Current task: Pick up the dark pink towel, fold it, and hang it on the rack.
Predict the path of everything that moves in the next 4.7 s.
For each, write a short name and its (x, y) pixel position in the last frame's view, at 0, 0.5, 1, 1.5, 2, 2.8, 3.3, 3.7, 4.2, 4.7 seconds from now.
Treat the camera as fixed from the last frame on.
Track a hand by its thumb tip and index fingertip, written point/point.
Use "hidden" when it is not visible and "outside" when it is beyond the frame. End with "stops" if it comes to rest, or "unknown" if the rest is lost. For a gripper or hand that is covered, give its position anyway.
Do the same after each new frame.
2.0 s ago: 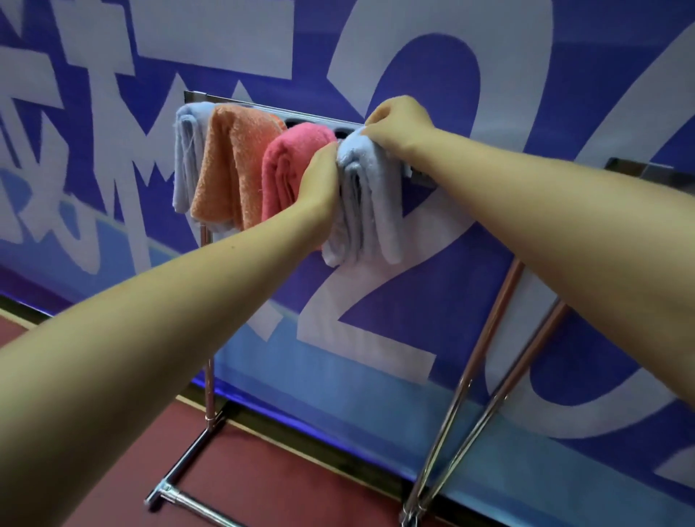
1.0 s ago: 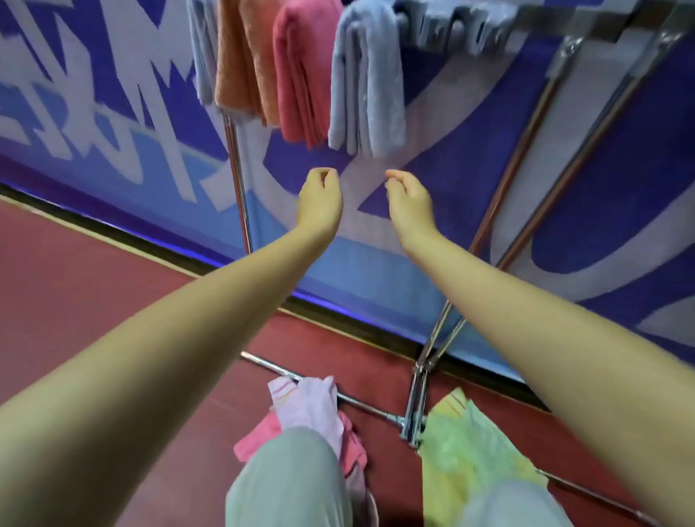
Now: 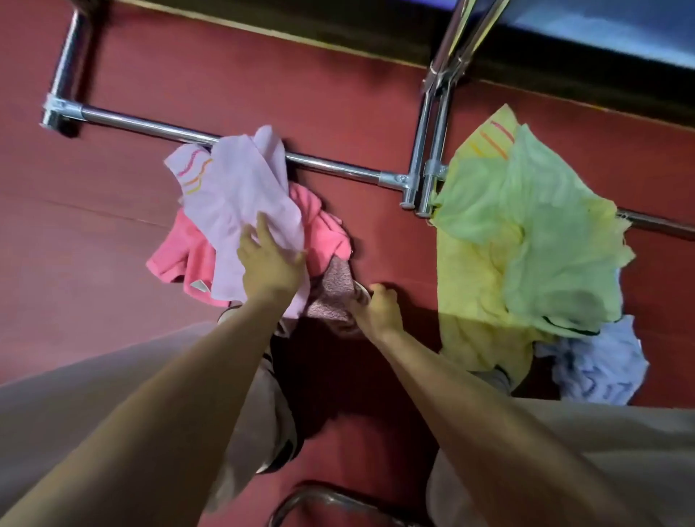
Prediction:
dark pink patterned towel: (335, 296) (349, 283) outside hidden hidden hidden hidden hidden hidden hidden
left hand: (298, 251)/(261, 217) (321, 243)/(324, 234) (391, 215)/(410, 181) unknown
right hand: (343, 297)/(365, 295) (382, 263)/(371, 274) (536, 335)/(507, 309) unknown

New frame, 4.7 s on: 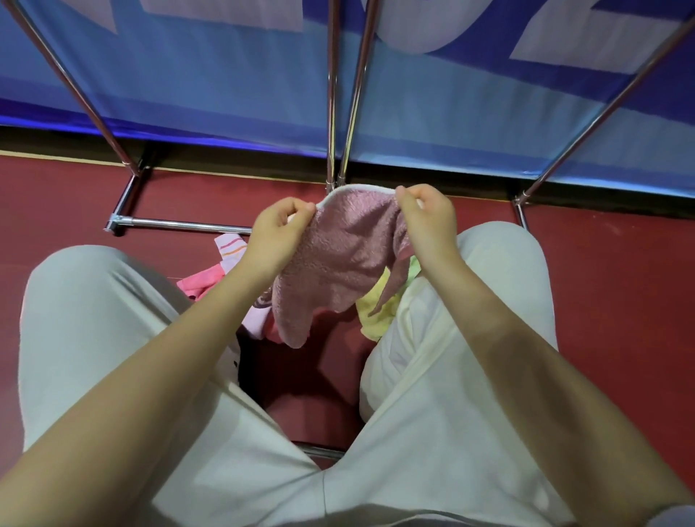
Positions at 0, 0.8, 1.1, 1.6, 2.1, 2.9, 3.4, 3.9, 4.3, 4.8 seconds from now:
dark pink patterned towel: (339, 250) (319, 265) (319, 271) (357, 266) (353, 268) (307, 267) (348, 261) (337, 261) (344, 256) (323, 268)
left hand: (311, 206)/(315, 221) (305, 199)/(309, 207) (317, 220)/(309, 229) (344, 260)/(329, 273) (311, 236)/(317, 244) (298, 211)/(298, 211) (285, 249)/(264, 258) (277, 237)/(275, 237) (278, 234)/(273, 241) (293, 203)/(299, 227)
right hand: (401, 188)/(397, 202) (321, 214)/(315, 216) (342, 215)/(339, 221) (403, 198)/(395, 198) (435, 205)/(425, 203) (341, 193)/(335, 200) (405, 214)/(396, 218) (406, 205)/(397, 210) (410, 204)/(402, 209) (367, 204)/(359, 198)

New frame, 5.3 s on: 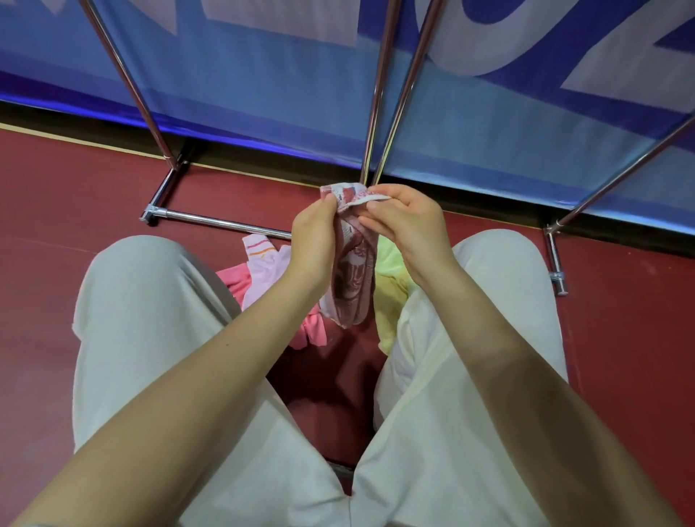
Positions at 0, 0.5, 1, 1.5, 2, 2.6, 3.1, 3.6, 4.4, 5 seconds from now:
dark pink patterned towel: (351, 261) (361, 269) (353, 266) (370, 276) (326, 264) (312, 308) (303, 289) (307, 303) (285, 261) (303, 260)
left hand: (336, 201)/(360, 205) (332, 200)/(346, 185) (341, 205)/(352, 194) (372, 207)/(386, 204) (311, 187)/(325, 195) (275, 225)/(287, 233) (262, 212)/(275, 214) (262, 220)/(272, 229) (214, 183)/(225, 185) (230, 179)/(241, 187)
right hand: (370, 205)/(367, 194) (371, 197)/(374, 207) (367, 201)/(371, 208) (382, 197)/(384, 212) (343, 260)/(370, 270) (346, 297)/(349, 306) (361, 310)/(366, 312) (361, 311)/(366, 315) (356, 318)/(373, 319) (397, 279)/(400, 267)

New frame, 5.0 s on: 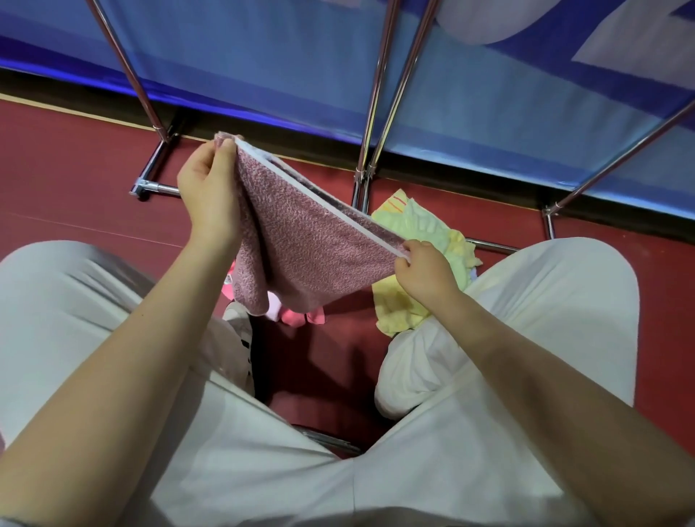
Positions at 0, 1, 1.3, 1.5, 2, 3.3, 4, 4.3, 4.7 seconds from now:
dark pink patterned towel: (306, 234) (300, 229) (306, 225) (312, 227) (340, 248) (365, 237) (353, 249) (358, 244) (344, 235)
left hand: (231, 143)/(243, 152) (211, 127)/(223, 130) (199, 139)/(206, 148) (204, 141)/(208, 156) (199, 159)/(216, 163) (348, 159)/(366, 157) (333, 173)/(344, 159) (339, 178)/(361, 167) (321, 161)/(331, 154)
right hand: (401, 256)/(404, 244) (426, 242)/(420, 233) (447, 219)/(431, 206) (445, 225)/(428, 220) (463, 191)/(453, 190) (377, 179)/(360, 159) (373, 181)/(373, 185) (379, 180)/(380, 184) (367, 189)/(366, 201)

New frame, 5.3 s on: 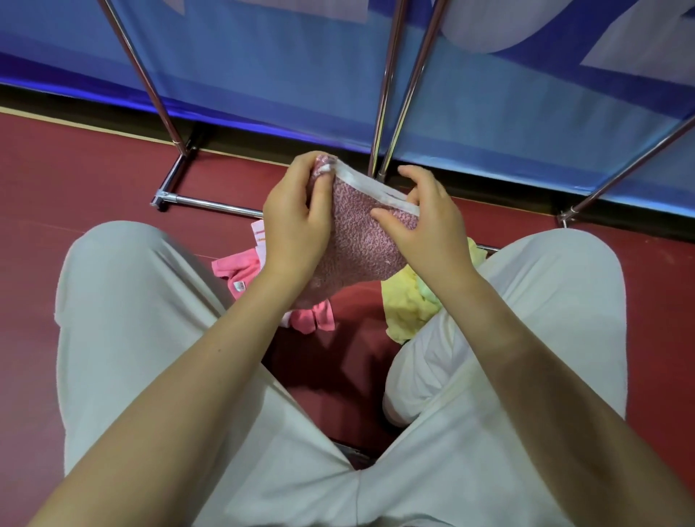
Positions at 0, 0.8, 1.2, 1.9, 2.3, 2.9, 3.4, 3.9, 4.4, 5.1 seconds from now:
dark pink patterned towel: (356, 234) (363, 226) (366, 269) (342, 235) (349, 249) (295, 211) (284, 246) (295, 268) (283, 266) (315, 126)
left hand: (318, 172)/(327, 164) (304, 181)/(318, 180) (340, 199)/(353, 193) (326, 165)/(345, 163) (328, 176)/(339, 167) (252, 131)/(265, 117) (177, 154)/(194, 152) (218, 204)/(254, 200) (197, 191)/(224, 188) (193, 118)/(197, 112)
right hand: (373, 209)/(393, 180) (405, 182)/(415, 189) (378, 190)/(383, 201) (349, 180)/(380, 146) (366, 176)/(365, 168) (306, 273)/(304, 257) (304, 275)/(307, 265) (323, 283)/(329, 288) (305, 265)/(306, 266) (322, 80)/(351, 94)

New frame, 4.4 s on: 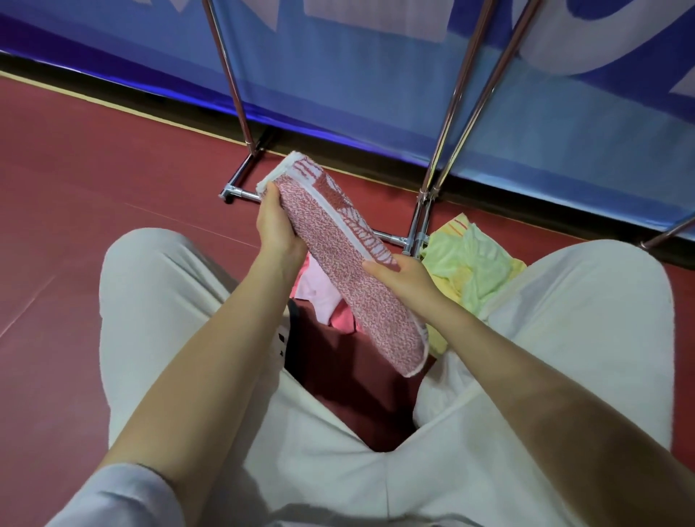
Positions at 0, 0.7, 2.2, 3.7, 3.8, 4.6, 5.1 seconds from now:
dark pink patterned towel: (342, 261) (394, 133) outside outside outside outside outside
left hand: (276, 184)/(297, 184) (285, 119)/(287, 115) outside outside outside outside outside
right hand: (364, 262)/(363, 263) (410, 91)/(437, 104) outside outside outside outside outside

